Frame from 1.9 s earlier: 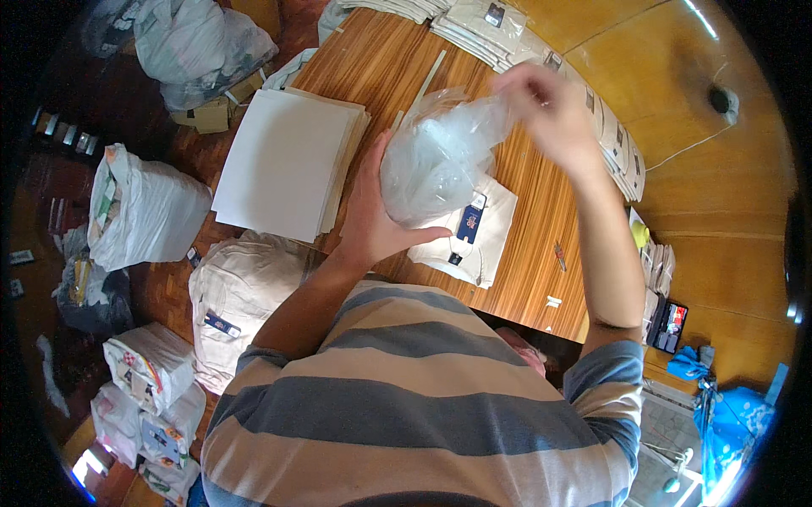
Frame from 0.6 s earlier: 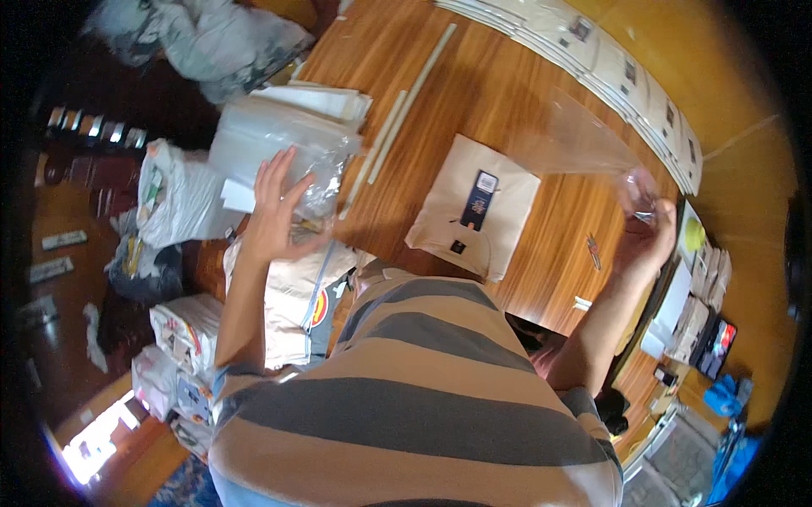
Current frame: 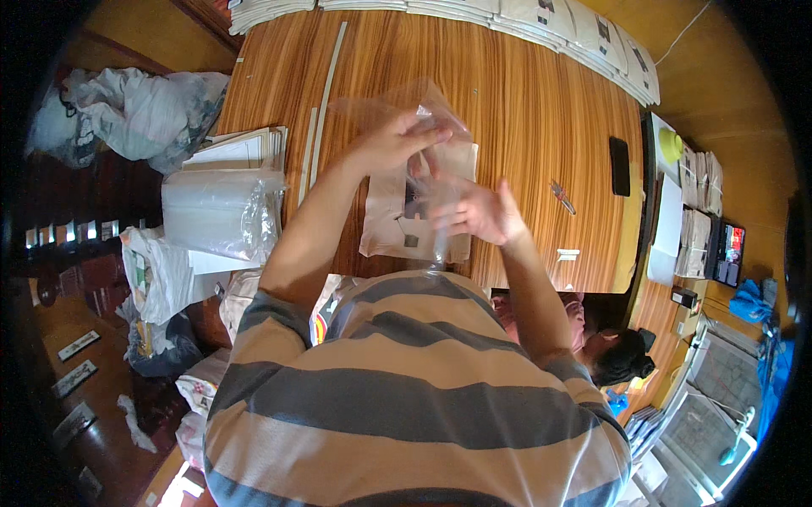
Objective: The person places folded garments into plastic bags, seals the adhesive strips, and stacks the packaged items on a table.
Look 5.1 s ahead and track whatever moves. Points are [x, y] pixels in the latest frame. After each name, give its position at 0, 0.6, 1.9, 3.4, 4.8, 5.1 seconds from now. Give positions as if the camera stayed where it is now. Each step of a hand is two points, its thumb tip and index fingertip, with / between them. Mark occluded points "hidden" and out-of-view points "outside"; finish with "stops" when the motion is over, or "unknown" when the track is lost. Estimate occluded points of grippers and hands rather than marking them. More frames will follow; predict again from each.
single clear plastic bag: [412, 142] [422, 100] [426, 118] [418, 205] [440, 216] [458, 203]
folded cream shirt with navy tag: [419, 203] [419, 203] [422, 200] [418, 209] [431, 209] [473, 213]
left hand: [445, 137]/[455, 131] [405, 86]/[404, 79] [376, 150]/[375, 153] [366, 279]/[368, 274] [424, 253]/[449, 239] [405, 176]/[415, 143]
right hand: [517, 177]/[440, 180] [477, 127]/[469, 123] [468, 163]/[471, 157] [467, 272]/[471, 268] [476, 291]/[470, 279] [508, 217]/[522, 189]

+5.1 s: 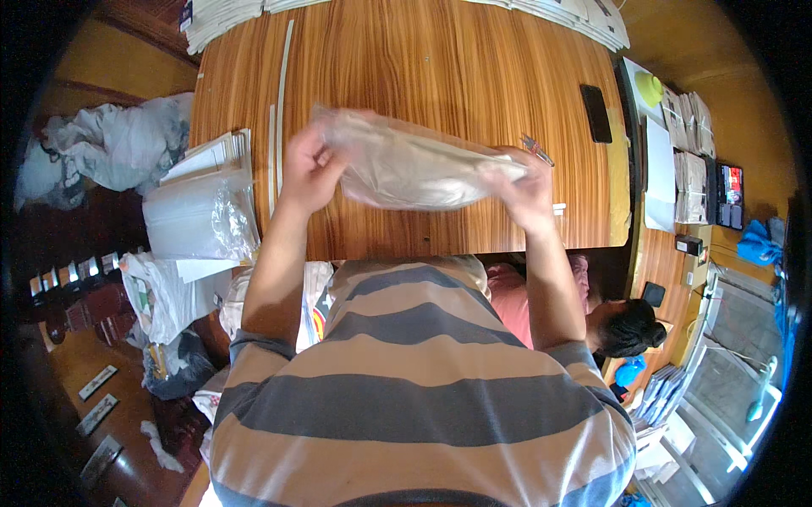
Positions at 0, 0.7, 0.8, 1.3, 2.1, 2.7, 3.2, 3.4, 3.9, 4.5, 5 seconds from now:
single clear plastic bag: [412, 165] [403, 136] [400, 132] [398, 133] [401, 130] [404, 129] [401, 129] [409, 130] stops
folded cream shirt with navy tag: [412, 165] [396, 126] [394, 122] [392, 120] [397, 120] [399, 118] [397, 119] [405, 120] [412, 123] stops
left hand: [350, 146]/[357, 113] [418, 167]/[432, 135] [427, 156]/[447, 131] [456, 174]/[474, 156] [450, 156]/[478, 138] [459, 180]/[484, 160] [459, 182]/[483, 160] [460, 187]/[486, 169] [465, 189]/[488, 175] stops
right hand: [471, 173]/[482, 142] [474, 185]/[479, 168] [466, 186]/[465, 169] [486, 183]/[484, 176] [471, 202]/[467, 189] [480, 229]/[475, 220] [477, 209]/[473, 198] [478, 223]/[472, 210] [456, 226]/[453, 209] [457, 264]/[450, 251] [438, 255]/[429, 238]

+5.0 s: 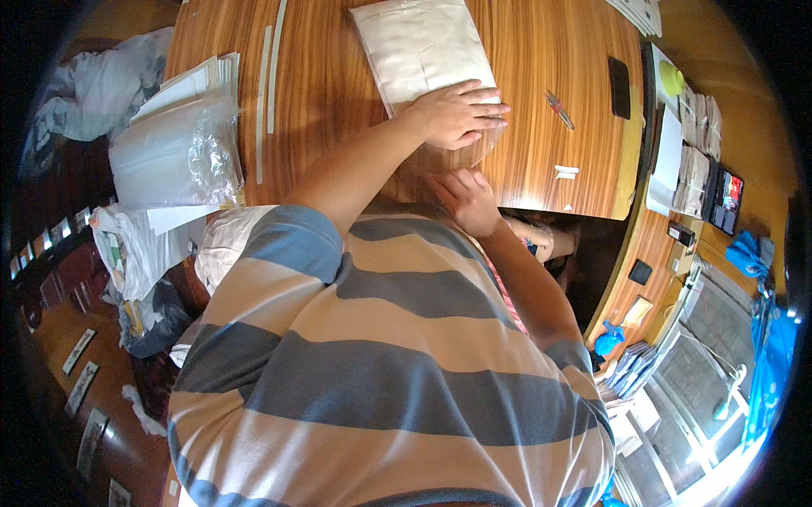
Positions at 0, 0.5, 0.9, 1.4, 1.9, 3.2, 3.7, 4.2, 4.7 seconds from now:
single clear plastic bag: [426, 66] [426, 69] [427, 83] [424, 105] [428, 77] [437, 58] [426, 78] [435, 80] [438, 84]
folded cream shirt with navy tag: [424, 57] [423, 60] [427, 71] [424, 95] [428, 77] [437, 58] [426, 78] [435, 80] [438, 84]
left hand: [478, 134]/[504, 122] [478, 136]/[503, 123] [454, 137]/[482, 125] [363, 206]/[389, 181] [373, 86]/[377, 97] [424, 107]/[424, 67] [398, 66]/[408, 30] [440, 87]/[444, 53] [440, 93]/[443, 57]
right hand: [442, 202]/[433, 183] [429, 206]/[420, 192] [455, 200]/[457, 156] [474, 212]/[466, 194] [489, 100]/[484, 105] [408, 101]/[410, 70] [454, 98]/[466, 70] [435, 76]/[454, 47] [434, 79]/[453, 50]

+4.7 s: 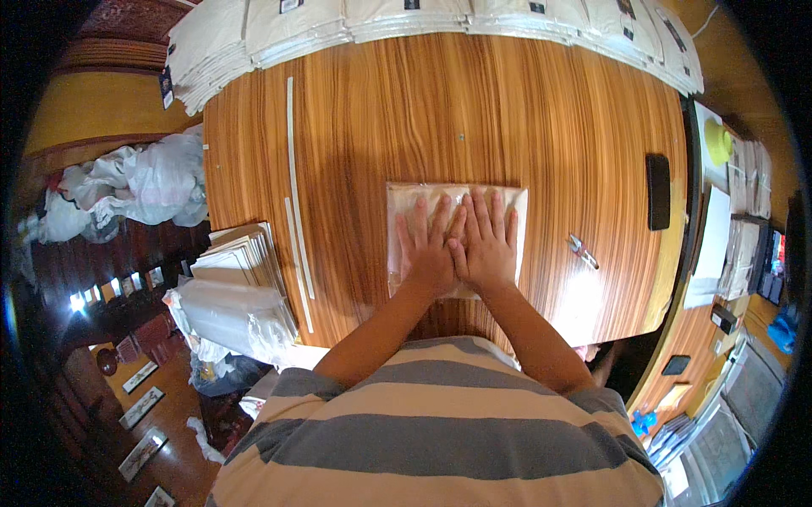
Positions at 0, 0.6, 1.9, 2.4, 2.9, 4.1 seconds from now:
single clear plastic bag: [457, 241] [460, 237] [436, 193] outside outside outside
folded cream shirt with navy tag: [457, 241] [460, 237] [436, 193] outside outside outside
folded cream shirt with navy tag: [206, 38] [206, 38] [206, 38] [206, 38] [206, 38] [232, 46]
left hand: [461, 246]/[461, 208] [464, 242]/[462, 206] [401, 223]/[396, 192] [392, 180]/[382, 158] [284, 90]/[291, 82] [229, 57]/[223, 38]
right hand: [452, 238]/[471, 197] [457, 236]/[474, 196] [474, 246]/[495, 216] outside outside [275, 9]/outside

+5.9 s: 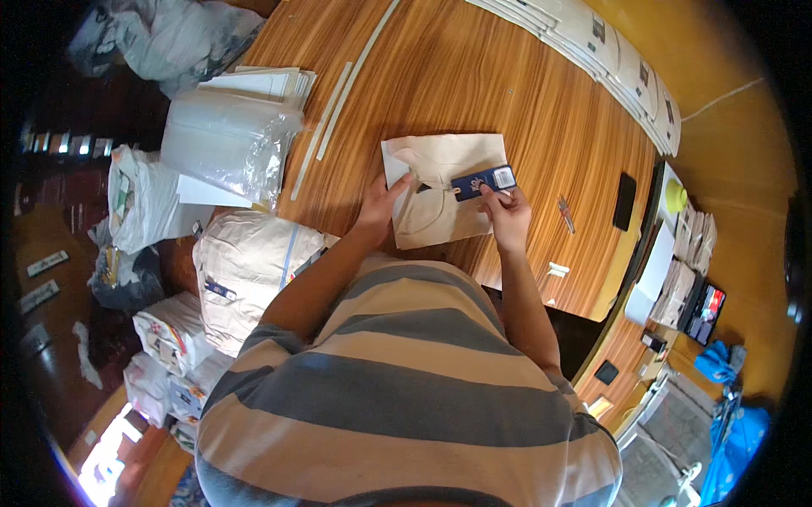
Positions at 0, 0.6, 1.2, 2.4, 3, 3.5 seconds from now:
left hand: [410, 179]/[409, 173] [403, 171]/[409, 167] [405, 170]/[416, 165] [397, 205]/[391, 173] [408, 221]/[411, 185] [428, 215]/[426, 205]
right hand: [485, 188]/[491, 186] [504, 197]/[482, 191] [488, 207]/[479, 194] [459, 197]/[473, 207] [474, 187]/[475, 198] [460, 189]/[465, 194]

